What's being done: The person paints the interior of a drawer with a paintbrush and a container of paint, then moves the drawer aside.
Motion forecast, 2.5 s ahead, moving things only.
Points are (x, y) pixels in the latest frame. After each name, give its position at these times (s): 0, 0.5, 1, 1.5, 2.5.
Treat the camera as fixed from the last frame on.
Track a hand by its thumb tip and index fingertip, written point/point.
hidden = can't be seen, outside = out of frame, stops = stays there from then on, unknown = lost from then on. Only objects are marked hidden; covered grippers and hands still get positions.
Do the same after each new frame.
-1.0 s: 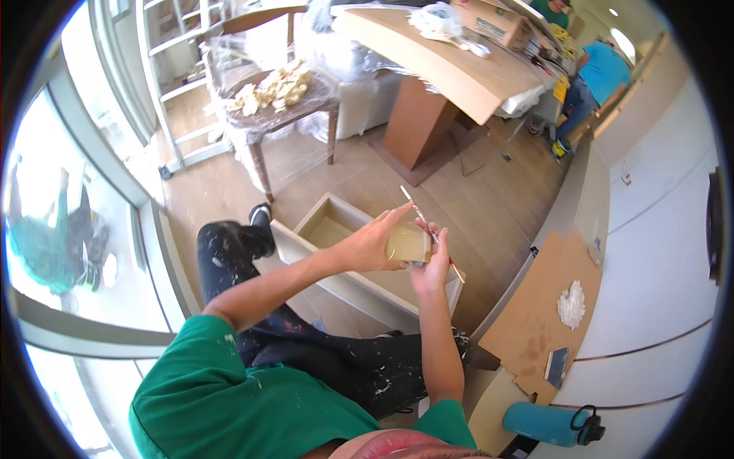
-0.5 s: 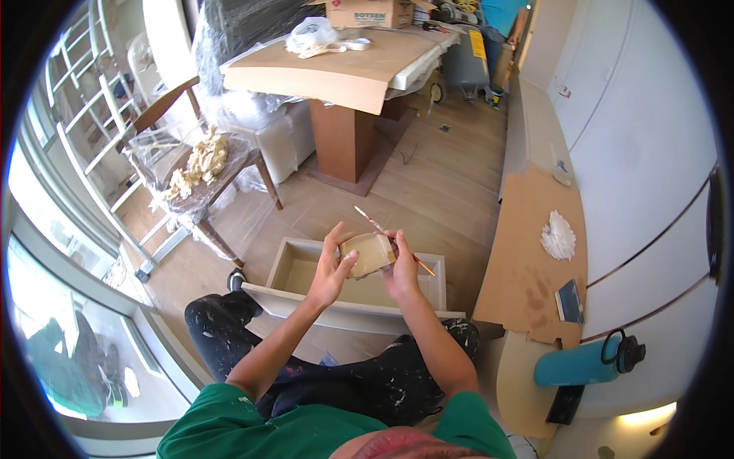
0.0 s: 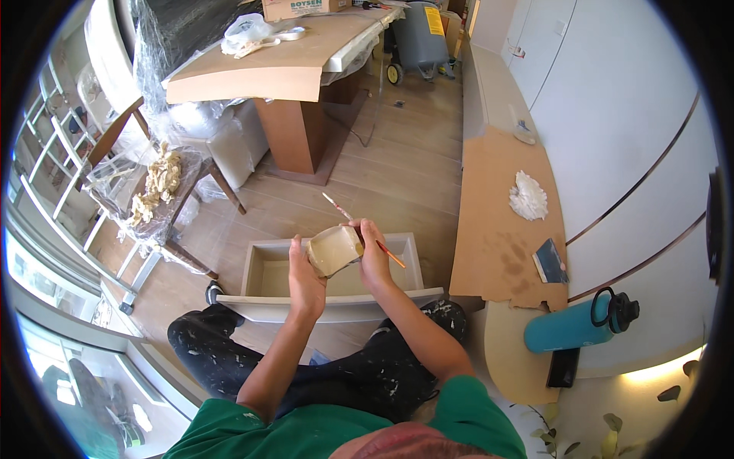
small container of beige paint: (335, 250) (330, 265) (297, 268) (288, 272) (296, 277)
thin red and white paintbrush: (364, 231) (354, 238) (381, 219) (356, 249) (358, 256)
left hand: (290, 243)/(303, 235) (302, 256)/(334, 245) (275, 263)/(296, 243) (270, 266)/(287, 249) (275, 271)/(295, 256)
right hand: (367, 221)/(352, 226) (349, 232)/(340, 237) (389, 212)/(372, 205) (353, 245)/(346, 243) (343, 254)/(339, 256)

